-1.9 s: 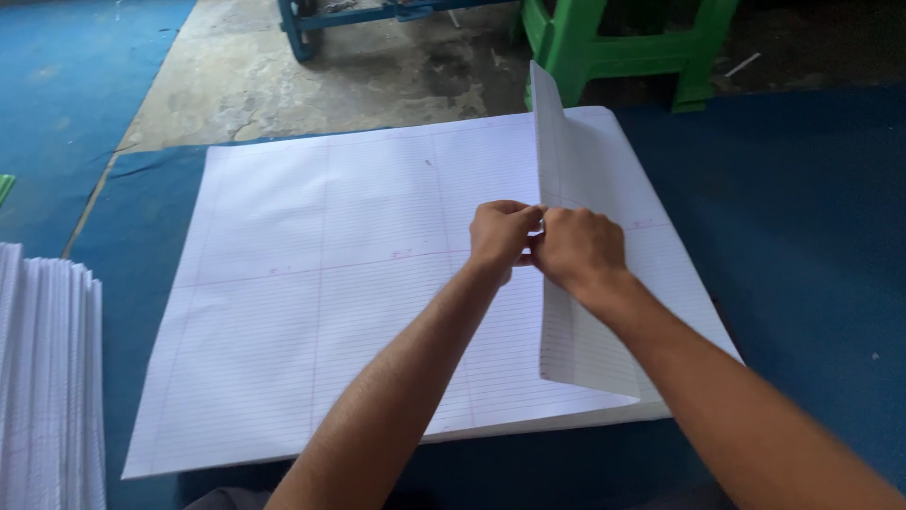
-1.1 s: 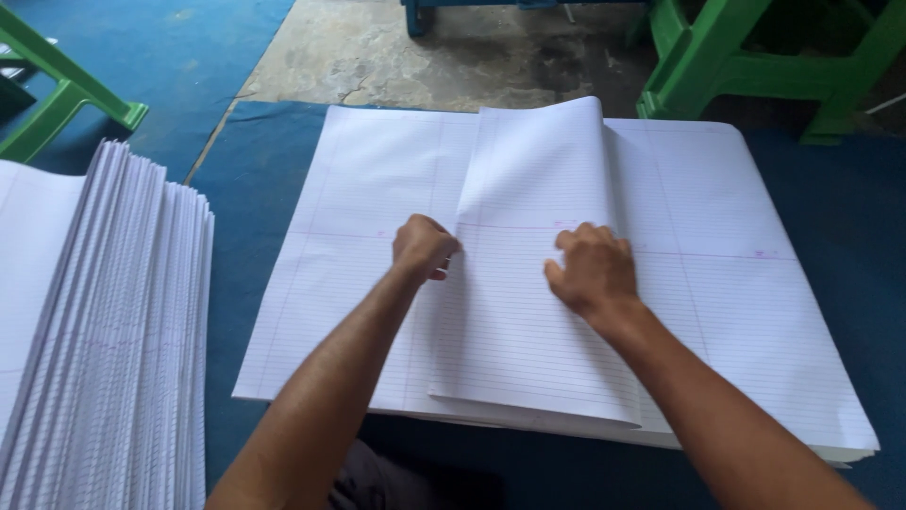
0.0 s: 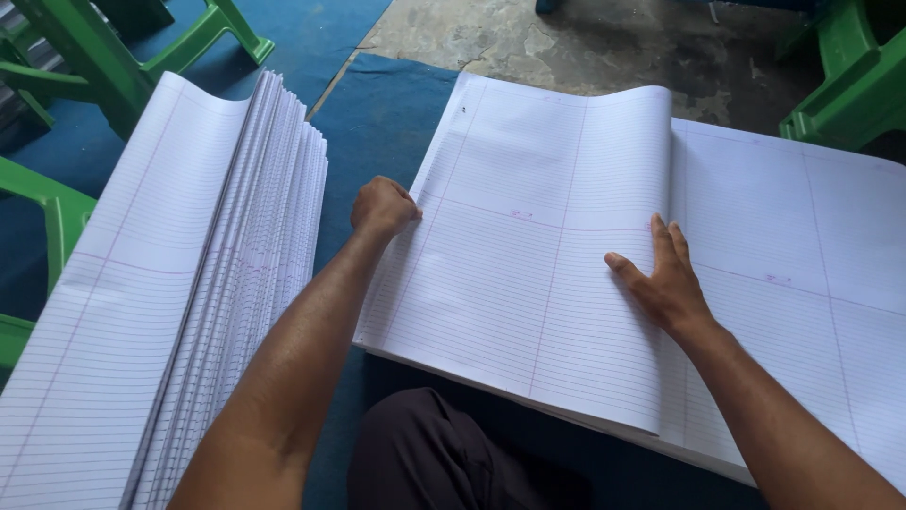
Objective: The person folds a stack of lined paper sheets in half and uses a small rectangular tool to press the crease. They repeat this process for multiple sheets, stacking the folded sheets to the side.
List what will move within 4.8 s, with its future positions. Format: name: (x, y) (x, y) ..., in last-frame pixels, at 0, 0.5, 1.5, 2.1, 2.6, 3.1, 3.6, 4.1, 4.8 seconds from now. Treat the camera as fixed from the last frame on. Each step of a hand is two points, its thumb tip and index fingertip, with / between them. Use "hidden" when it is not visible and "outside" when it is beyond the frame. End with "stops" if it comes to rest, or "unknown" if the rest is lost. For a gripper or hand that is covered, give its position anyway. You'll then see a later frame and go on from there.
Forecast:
left hand: (420, 212)/(412, 209) (417, 210)/(408, 208) (415, 207)/(414, 206) (474, 231)/(436, 226) (514, 226)/(553, 215) (565, 287)/(550, 218) (556, 280)/(585, 226) stops
right hand: (608, 262)/(660, 220) (605, 260)/(656, 222) (636, 248)/(668, 218) (628, 257)/(662, 224) (627, 255)/(660, 224) (765, 283)/(780, 263) outside outside outside

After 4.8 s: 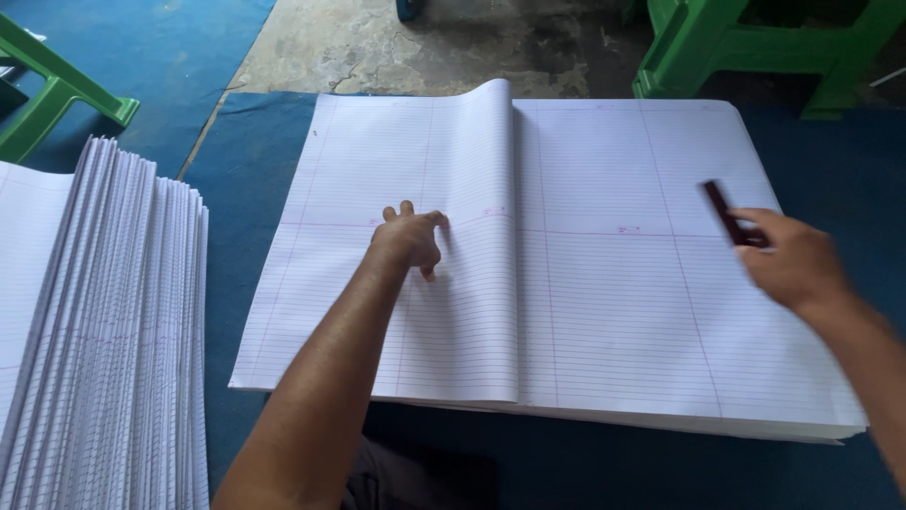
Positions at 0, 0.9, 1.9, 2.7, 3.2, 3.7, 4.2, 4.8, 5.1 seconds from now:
dark brown rectangular creasing tool: (732, 224) (487, 310) (488, 145) (479, 84) (478, 107) (481, 181) (491, 294) (506, 427) (495, 441)
right hand: (743, 253)/(740, 212) (534, 324)/(508, 319) (522, 176)/(520, 172) (513, 114)/(515, 112) (531, 143)/(515, 124) (533, 207)/(512, 193) (536, 289)/(515, 280) (561, 398)/(521, 387) (554, 400)/(520, 389)

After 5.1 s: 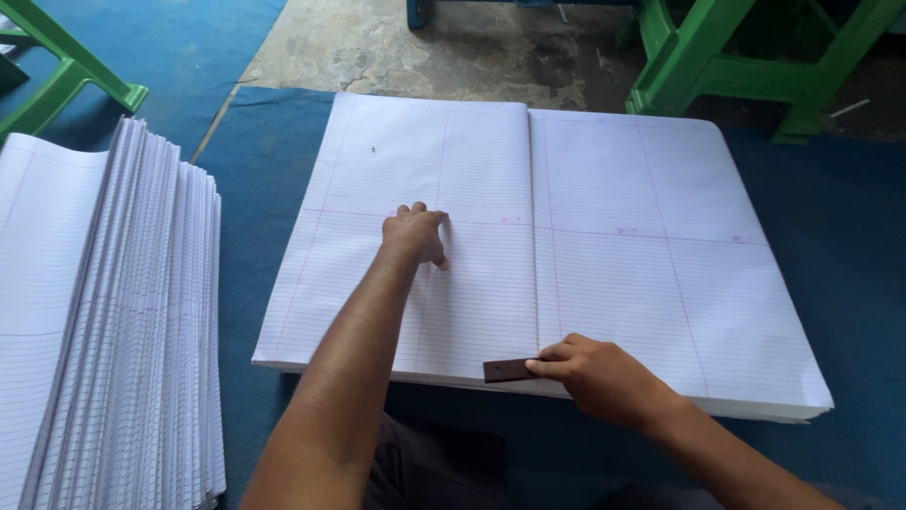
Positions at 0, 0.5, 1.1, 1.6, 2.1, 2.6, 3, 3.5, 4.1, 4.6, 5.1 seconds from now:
bunch of white lined paper sheets: (416, 228) (418, 229) (419, 230) (416, 229) (447, 231) (533, 238) (505, 236) (507, 237) (486, 233) (478, 232) (476, 233)
dark brown rectangular creasing tool: (535, 368) (660, 259) (671, 274) stops
left hand: (447, 269)/(445, 216) (446, 271)/(443, 219) (445, 273)/(436, 225) (431, 248)/(419, 232) (349, 241)/(336, 235) (407, 245)/(408, 243) (416, 244)/(418, 241) stops
right hand: (557, 372)/(527, 363) (671, 281)/(664, 253) (601, 260)/(610, 243) (514, 229)/(520, 241) (559, 220)/(559, 233) (630, 217)/(634, 225) (550, 212)/(560, 217) (536, 246)/(567, 208) (483, 247)/(511, 210) (462, 253)/(494, 212) (457, 255)/(490, 216)

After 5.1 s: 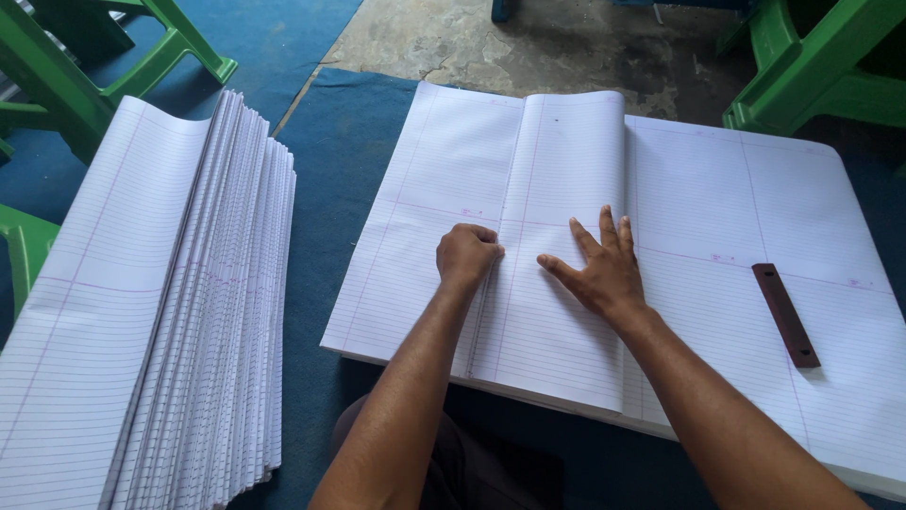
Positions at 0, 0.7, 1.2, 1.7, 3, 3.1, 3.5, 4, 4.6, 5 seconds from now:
dark brown rectangular creasing tool: (786, 315) (786, 315) (786, 315) (786, 315) (786, 315) (786, 315) (786, 315) (797, 310) (672, 243) (628, 274)
left hand: (501, 249)/(494, 242) (500, 247)/(492, 240) (500, 246)/(492, 240) (499, 246)/(493, 239) (514, 240)/(516, 244) (526, 245)/(525, 243) (550, 257)/(540, 234) (558, 262)/(573, 213) stops
right hand: (539, 263)/(575, 225) (534, 264)/(570, 227) (537, 265)/(572, 225) (537, 264)/(574, 224) (537, 269)/(569, 227) (540, 270)/(571, 227) (599, 249)/(623, 210) (792, 336)/(792, 326) (679, 273)/(652, 229) (641, 291)/(606, 281)

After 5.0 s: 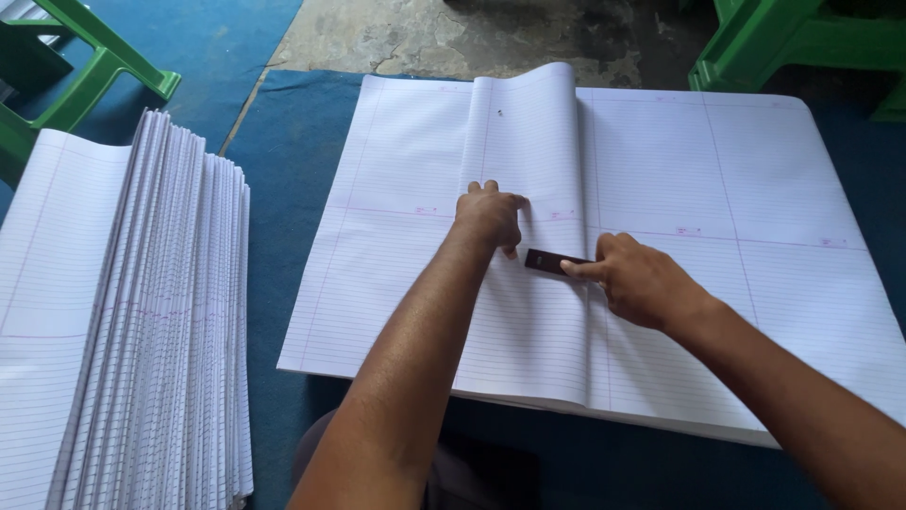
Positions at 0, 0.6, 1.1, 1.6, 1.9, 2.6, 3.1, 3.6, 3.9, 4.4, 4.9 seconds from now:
dark brown rectangular creasing tool: (572, 268) (581, 235) (583, 189) (576, 143) (576, 121) (572, 88) (568, 86) (570, 124) (572, 158) (578, 229) (581, 294)
left hand: (512, 259)/(525, 205) (512, 255)/(524, 201) (511, 254)/(526, 201) (510, 251)/(523, 203) (509, 247)/(522, 202) (502, 220)/(520, 196) (501, 222)/(518, 198) (508, 244)/(519, 196) (511, 252)/(502, 195) (515, 255)/(498, 189) (517, 258)/(494, 200)
right hand: (597, 279)/(562, 272) (601, 256)/(572, 243) (598, 207)/(576, 194) (590, 170)/(573, 151) (587, 143)/(573, 128) (578, 107)/(572, 94) (580, 99)/(572, 86) (584, 144)/(565, 122) (586, 179)/(565, 157) (598, 241)/(567, 227) (608, 301)/(569, 290)

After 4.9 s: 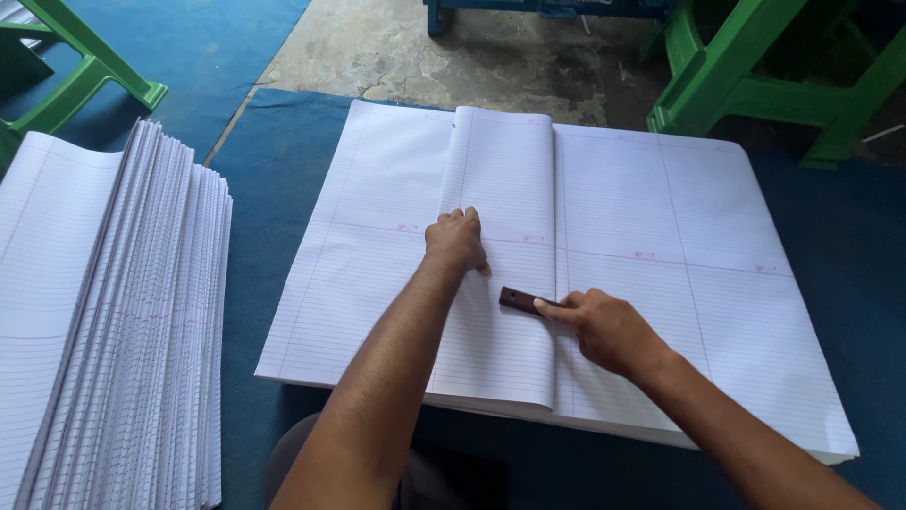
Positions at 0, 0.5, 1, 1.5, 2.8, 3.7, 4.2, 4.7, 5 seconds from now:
bunch of white lined paper sheets: (494, 248) (494, 249) (496, 253) (495, 252) (502, 255) (498, 255) (501, 244) (506, 205) (467, 240)
dark brown rectangular creasing tool: (545, 307) (543, 355) (539, 399) (609, 340) (837, 378) (841, 372) (845, 367) hidden hidden
left hand: (490, 275)/(470, 222) (489, 273)/(473, 233) (483, 257)/(484, 253) (495, 272)/(495, 259) (498, 279)/(508, 254) (553, 265)/(544, 252) (537, 222)/(536, 231) (483, 145)/(488, 134) (420, 209)/(420, 199)
right hand: (570, 315)/(535, 305) (574, 361)/(533, 352) (581, 413)/(528, 395) (639, 363)/(605, 336) (835, 384)/(844, 376) (855, 315)/(858, 301) (658, 275)/(652, 261) (545, 234)/(531, 249) (506, 263)/(513, 268)

